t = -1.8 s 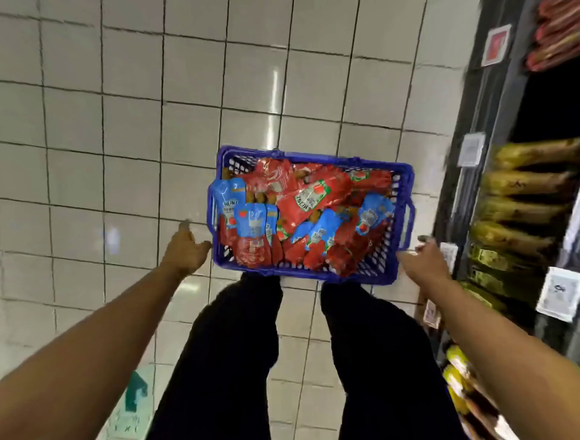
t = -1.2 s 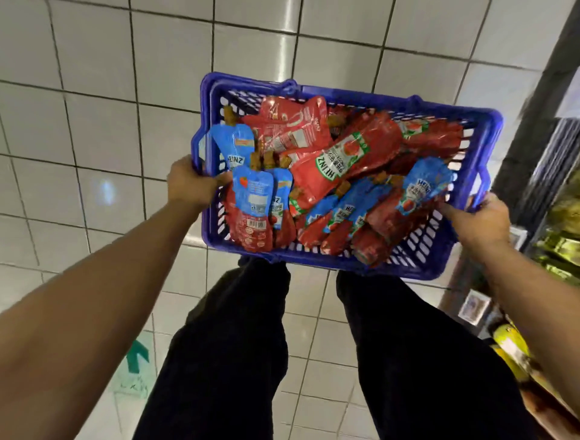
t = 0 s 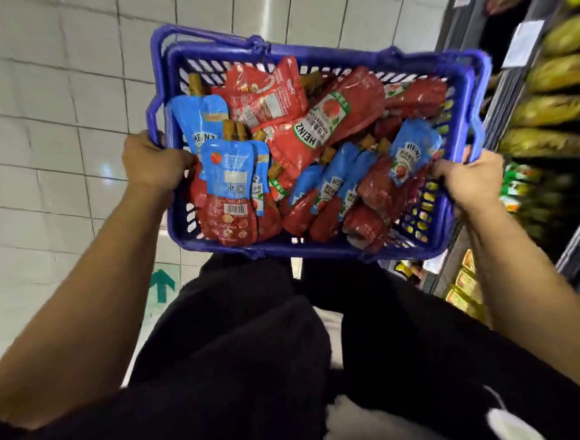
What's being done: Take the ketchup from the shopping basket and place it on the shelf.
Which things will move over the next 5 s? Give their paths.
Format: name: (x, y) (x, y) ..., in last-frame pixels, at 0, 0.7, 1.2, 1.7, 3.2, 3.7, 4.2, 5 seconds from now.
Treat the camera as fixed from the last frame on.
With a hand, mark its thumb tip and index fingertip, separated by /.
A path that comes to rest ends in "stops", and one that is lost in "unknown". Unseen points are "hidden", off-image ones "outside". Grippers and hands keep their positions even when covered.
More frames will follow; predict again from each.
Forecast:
blue plastic shopping basket: (315, 150) outside outside outside hidden outside outside outside
blue and red Heinz ketchup pouch: (229, 189) outside outside hidden hidden hidden outside outside
blue and red Heinz ketchup pouch: (401, 165) outside outside hidden hidden hidden outside outside
blue and red Heinz ketchup pouch: (263, 189) outside outside hidden hidden hidden outside outside
blue and red Heinz ketchup pouch: (344, 197) outside outside hidden hidden hidden outside outside
blue and red Heinz ketchup pouch: (199, 134) outside outside hidden hidden hidden outside outside
blue and red Heinz ketchup pouch: (324, 189) outside outside hidden hidden hidden outside outside
blue and red Heinz ketchup pouch: (304, 186) outside outside hidden hidden hidden outside outside
left hand: (194, 164)/(182, 152) outside outside unknown
right hand: (434, 168)/(439, 168) outside outside unknown

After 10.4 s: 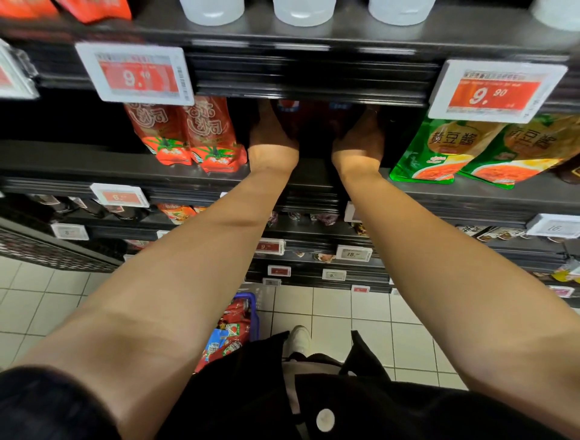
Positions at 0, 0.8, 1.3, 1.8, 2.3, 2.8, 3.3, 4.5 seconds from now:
blue and red Heinz ketchup pouch: (166, 349) (166, 349) (166, 349) (166, 349) (166, 349) (169, 345) (157, 332) (149, 236)
blue and red Heinz ketchup pouch: (211, 348) (211, 348) (211, 348) (211, 348) (211, 348) (208, 346) (202, 329) (221, 270)
left hand: (291, 128)/(258, 95) (240, 215)/(250, 203) (131, 322)/(132, 312) (115, 393)/(112, 383) (170, 352)/(163, 341) (179, 353)/(163, 348) (161, 338)/(158, 334) (170, 248)/(169, 234)
right hand: (342, 124)/(371, 105) (358, 212)/(367, 193) (266, 341)/(271, 335) (222, 369)/(222, 368) (200, 350)/(210, 350) (196, 343)/(218, 338) (196, 316)/(207, 322) (221, 276)/(235, 258)

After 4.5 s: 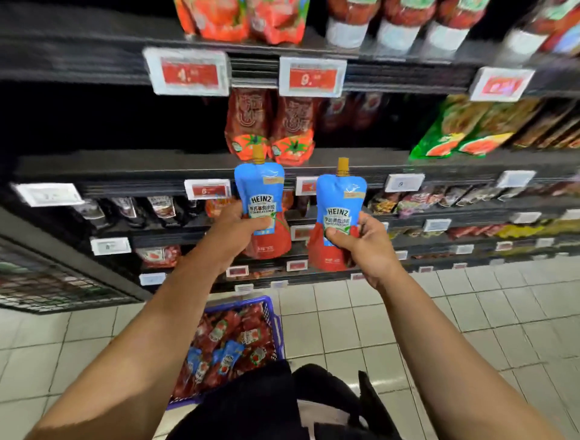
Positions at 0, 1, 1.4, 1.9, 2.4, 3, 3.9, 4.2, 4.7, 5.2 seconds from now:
blue and red Heinz ketchup pouch: (263, 210) (356, 131) (353, 131) (350, 129) (350, 126) (343, 119) stops
blue and red Heinz ketchup pouch: (336, 222) (399, 133) (391, 130) (379, 130) (379, 127) (376, 118) stops
left hand: (273, 222)/(272, 210) (345, 132)/(339, 146) (348, 144)/(333, 118) (340, 145)/(326, 128) (346, 144)/(329, 141) (342, 146)/(327, 144) (216, 281)/(216, 274) (186, 344)/(183, 342) (177, 391)/(163, 382) (179, 360)/(167, 357)
right hand: (326, 233)/(330, 220) (393, 131)/(399, 135) (385, 136)/(390, 125) (375, 139)/(387, 123) (381, 141)/(390, 127) (381, 142)/(394, 128) (334, 264)/(340, 259) (294, 323)/(296, 319) (282, 339)/(284, 338) (226, 361)/(233, 360)

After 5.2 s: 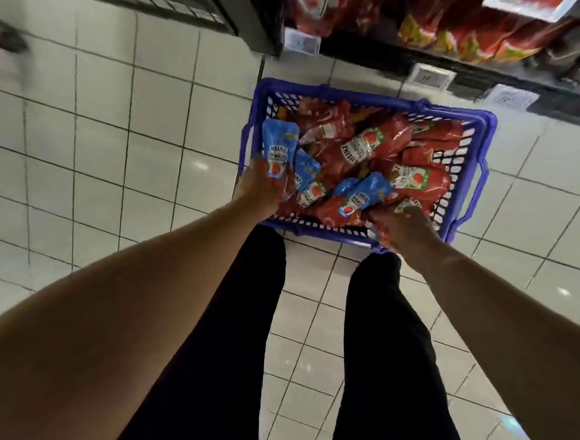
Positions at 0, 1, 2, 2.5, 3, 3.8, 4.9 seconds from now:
blue and red Heinz ketchup pouch: (278, 156) (300, 182) hidden hidden hidden hidden hidden
left hand: (287, 173)/(266, 157) (298, 180)/(293, 164) unknown
right hand: (367, 213)/(375, 214) (365, 188)/(372, 193) unknown

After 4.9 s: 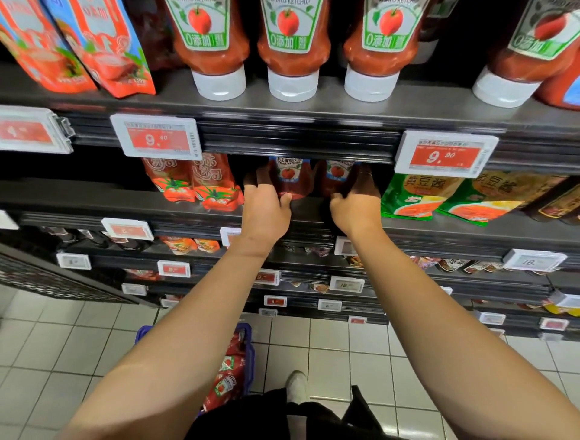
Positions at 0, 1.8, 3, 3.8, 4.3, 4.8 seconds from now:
blue and red Heinz ketchup pouch: (291, 177) hidden hidden hidden (271, 177) (271, 177)
blue and red Heinz ketchup pouch: (179, 378) (179, 378) (189, 382) (149, 349) (137, 301) (202, 263)
blue and red Heinz ketchup pouch: (185, 385) (185, 385) (175, 388) (127, 364) (53, 380) (163, 309)
left hand: (286, 194)/(271, 182) (97, 376)/(96, 375) (160, 391)/(150, 375) (74, 381)/(81, 367) (26, 336)/(34, 321) (108, 288)/(115, 275)
right hand: (340, 193)/(355, 176) (205, 396)/(211, 389) (179, 392)/(182, 384) (131, 355)/(137, 353) (47, 387)/(60, 374) (155, 315)/(174, 296)

